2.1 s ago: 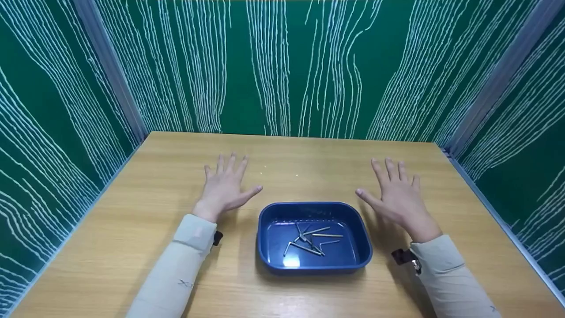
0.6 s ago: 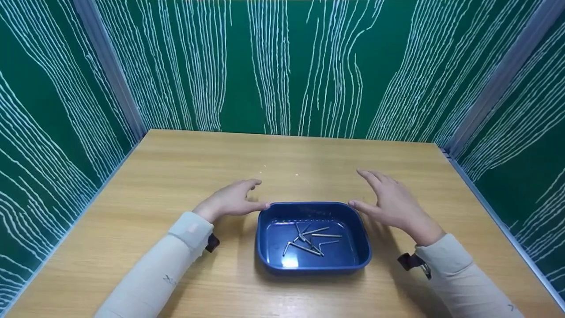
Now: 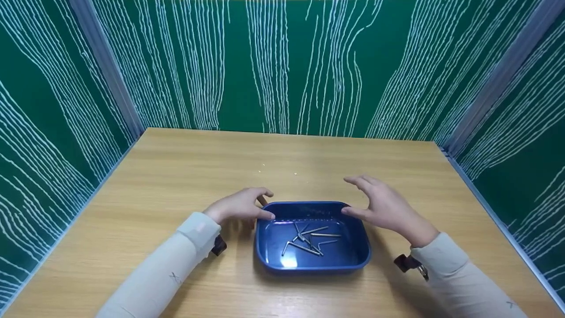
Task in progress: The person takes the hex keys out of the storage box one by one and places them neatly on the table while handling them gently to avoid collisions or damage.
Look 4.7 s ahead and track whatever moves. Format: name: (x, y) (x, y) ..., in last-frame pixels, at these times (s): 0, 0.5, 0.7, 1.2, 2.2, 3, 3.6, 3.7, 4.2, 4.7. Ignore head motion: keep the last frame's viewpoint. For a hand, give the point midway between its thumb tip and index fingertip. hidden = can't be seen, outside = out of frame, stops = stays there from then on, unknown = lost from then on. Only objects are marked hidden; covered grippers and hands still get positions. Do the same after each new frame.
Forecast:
left hand: (285, 204) (286, 209) (287, 210) stops
right hand: (355, 192) (349, 200) (346, 203) (341, 213) (334, 230) (331, 234) (334, 234) (334, 234) (336, 234) (335, 229)

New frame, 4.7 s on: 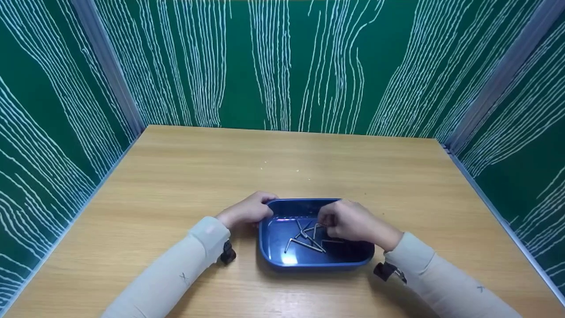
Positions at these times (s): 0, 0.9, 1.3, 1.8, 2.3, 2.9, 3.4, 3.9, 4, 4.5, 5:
silver L-shaped hex key: (322, 226) (330, 207) (338, 199) (349, 190) (359, 181) (370, 176) (379, 173) (389, 170) (391, 170) (403, 171) (409, 172)
right hand: (337, 226) (344, 208) (350, 199) (360, 190) (371, 182) (384, 177) (390, 174) (400, 169) (402, 169) (413, 170) (419, 171)

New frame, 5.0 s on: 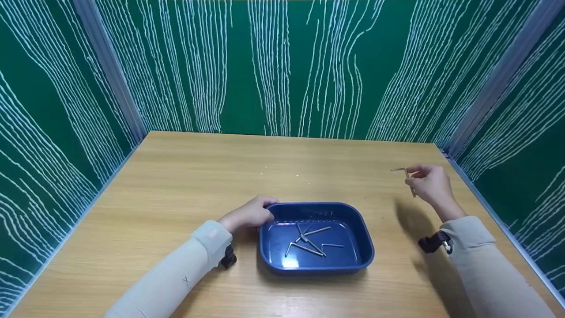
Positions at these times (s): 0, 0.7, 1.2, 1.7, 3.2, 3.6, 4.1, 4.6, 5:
silver L-shaped hex key: (408, 176) (416, 178) (421, 183) (422, 188) (419, 196) (421, 200) stops
right hand: (417, 175) (426, 176) (432, 182) (434, 189) (436, 189) (430, 177) (416, 171) (402, 168) (392, 169)

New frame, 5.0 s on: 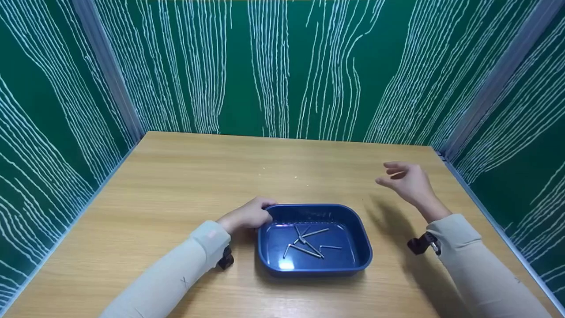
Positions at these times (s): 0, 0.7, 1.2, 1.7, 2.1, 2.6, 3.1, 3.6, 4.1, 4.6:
right hand: (390, 170) (375, 173) (367, 179) (359, 183) (354, 187) (345, 196) (334, 209) (325, 225) (317, 243) (312, 247)

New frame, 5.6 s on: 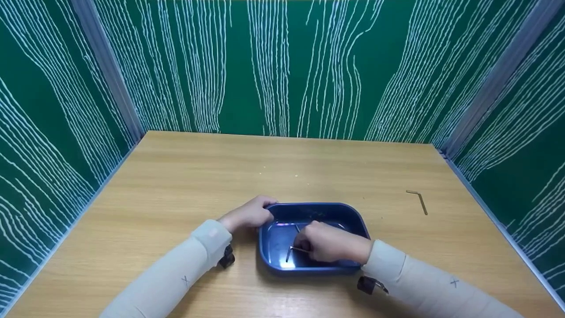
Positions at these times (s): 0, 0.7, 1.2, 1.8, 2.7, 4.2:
silver L-shaped hex key: (302, 250) (307, 240) (309, 229) (317, 209) (338, 183) (370, 166)
right hand: (313, 249) (320, 238) (321, 228) (331, 210) (350, 184) (382, 167)

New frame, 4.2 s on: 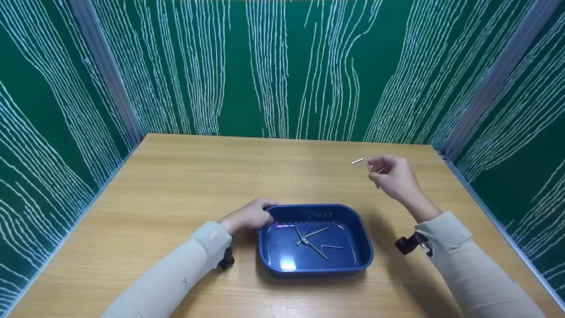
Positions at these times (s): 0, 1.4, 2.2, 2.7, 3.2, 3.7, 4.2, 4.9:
silver L-shaped hex key: (369, 167) (398, 173) (408, 182) (412, 190) (411, 197) (411, 198) (412, 200) (413, 208)
right hand: (381, 168) (407, 172) (418, 181) (424, 191) (423, 199) (423, 204) (422, 202) (411, 181)

